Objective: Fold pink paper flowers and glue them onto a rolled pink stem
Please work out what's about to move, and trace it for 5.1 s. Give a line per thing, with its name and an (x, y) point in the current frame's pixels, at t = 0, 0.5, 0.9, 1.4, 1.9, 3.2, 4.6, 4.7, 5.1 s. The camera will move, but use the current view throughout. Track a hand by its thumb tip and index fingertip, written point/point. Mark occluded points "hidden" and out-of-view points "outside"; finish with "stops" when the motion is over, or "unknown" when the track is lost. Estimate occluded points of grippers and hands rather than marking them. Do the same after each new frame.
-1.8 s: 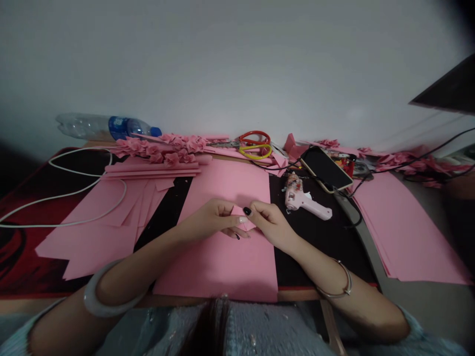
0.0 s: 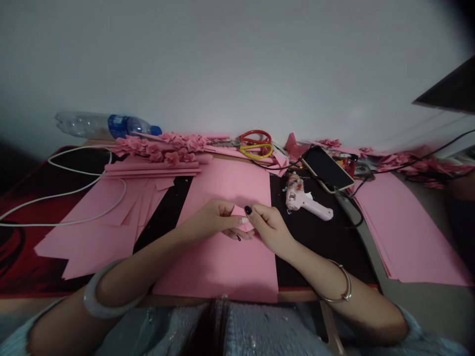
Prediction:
small folded pink paper: (243, 219) (244, 218) (247, 216) (243, 211) (242, 208) (241, 209) (245, 209) stops
left hand: (251, 222)/(251, 228) (250, 219)/(251, 227) (247, 216)/(247, 222) (245, 210)/(239, 216) (239, 201)/(246, 195) (232, 206)/(240, 214) (246, 205)/(242, 228) (245, 206)/(243, 228) (246, 209)/(247, 221)
right hand: (246, 209)/(255, 227) (248, 209)/(259, 229) (254, 204)/(259, 226) (247, 207)/(258, 223) (246, 207)/(252, 214) (246, 209)/(250, 215) (250, 202)/(252, 209) stops

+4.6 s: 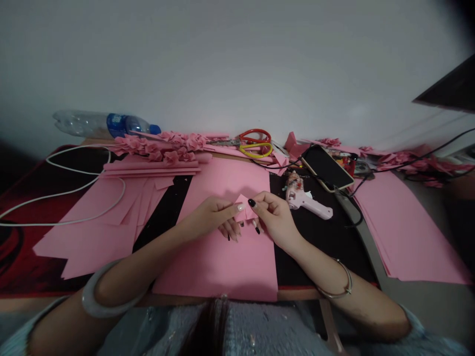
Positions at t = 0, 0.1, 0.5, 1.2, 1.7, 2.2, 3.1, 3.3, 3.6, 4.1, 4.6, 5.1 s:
left hand: (246, 205)/(241, 228) (245, 205)/(243, 227) (245, 209)/(247, 221) (246, 209)/(246, 220) (245, 210)/(246, 221) (243, 207)/(245, 222) (244, 218)/(247, 224) (243, 223)/(236, 225) (243, 212)/(246, 224) stops
right hand: (249, 202)/(252, 209) (250, 201)/(252, 209) (250, 201)/(252, 209) (250, 202)/(252, 209) (249, 202)/(252, 209) (245, 207)/(248, 211) (244, 219)/(246, 210) (244, 219)/(246, 211) (242, 218)/(247, 210) (243, 220)/(246, 211) (245, 209)/(246, 209) (243, 208)/(248, 212)

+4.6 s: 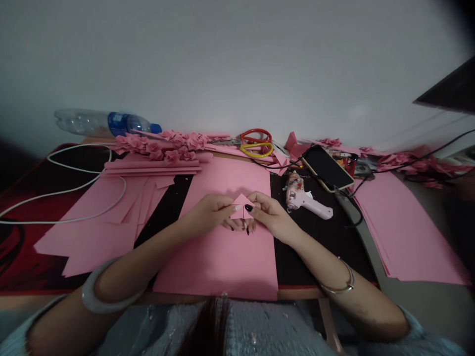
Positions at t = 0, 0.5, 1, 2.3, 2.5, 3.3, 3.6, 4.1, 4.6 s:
small folded pink paper: (243, 207) (242, 208) (240, 198) (236, 193) (237, 193) (240, 204) stops
left hand: (242, 208)/(240, 223) (241, 209)/(240, 225) (238, 200)/(241, 208) (235, 192)/(235, 201) (236, 193)/(235, 203) (241, 208)/(233, 221) (241, 204)/(239, 223) (238, 196)/(237, 195) (243, 205)/(241, 219)
right hand: (246, 208)/(247, 208) (244, 207)/(249, 211) (250, 199)/(251, 208) (251, 199)/(249, 205) (251, 199)/(250, 206) (245, 215)/(246, 217) (243, 217)/(248, 222) (248, 204)/(251, 219) (250, 208)/(245, 196)

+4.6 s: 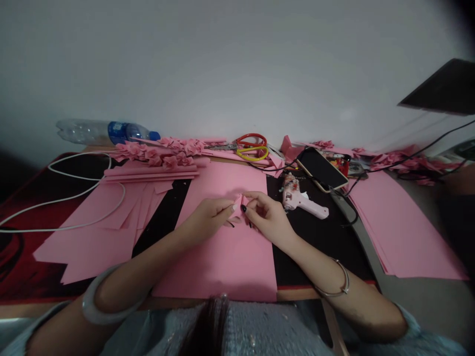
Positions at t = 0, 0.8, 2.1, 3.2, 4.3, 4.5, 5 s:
small folded pink paper: (240, 206) (240, 205) (242, 208) (233, 204) (232, 203) (233, 204) (241, 217)
left hand: (240, 207)/(238, 221) (241, 208)/(236, 223) (245, 211)/(245, 219) (237, 197)/(242, 197) (237, 201)/(243, 195) (238, 201)/(243, 197) (245, 217)/(248, 223)
right hand: (247, 209)/(242, 198) (251, 209)/(240, 197) (259, 204)/(246, 196) (251, 215)/(235, 193) (251, 217)/(235, 195) (254, 212)/(240, 193) (245, 206)/(253, 220)

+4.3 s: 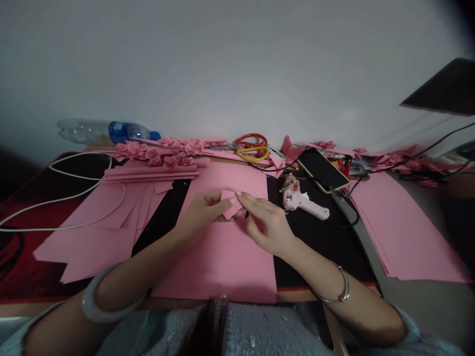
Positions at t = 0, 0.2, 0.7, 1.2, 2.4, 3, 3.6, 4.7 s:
small folded pink paper: (232, 204) (233, 205) (241, 218) (241, 218) (242, 226) (242, 209) stops
left hand: (237, 201)/(243, 196) (238, 201)/(243, 197) (245, 218)/(248, 224) (245, 217)/(249, 225) (245, 224)/(254, 231) (238, 205)/(240, 201) (235, 206)/(241, 208) (227, 208)/(240, 195)
right hand: (251, 217)/(235, 195) (254, 213)/(240, 194) (245, 207)/(252, 221) (246, 207)/(253, 224) (242, 212)/(259, 224) (245, 205)/(255, 215) (245, 210)/(242, 216) (244, 212)/(242, 216)

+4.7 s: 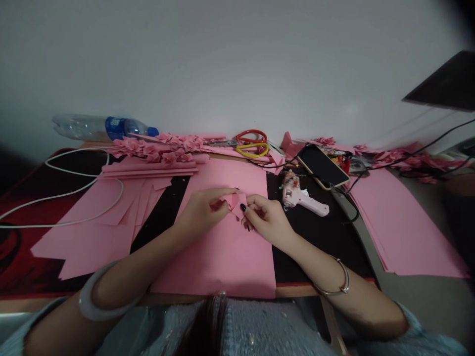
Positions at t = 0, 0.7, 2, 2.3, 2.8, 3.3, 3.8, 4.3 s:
left hand: (226, 204)/(239, 191) (226, 203)/(239, 192) (240, 198)/(239, 224) (242, 203)/(240, 223) (244, 209)/(240, 221) stops

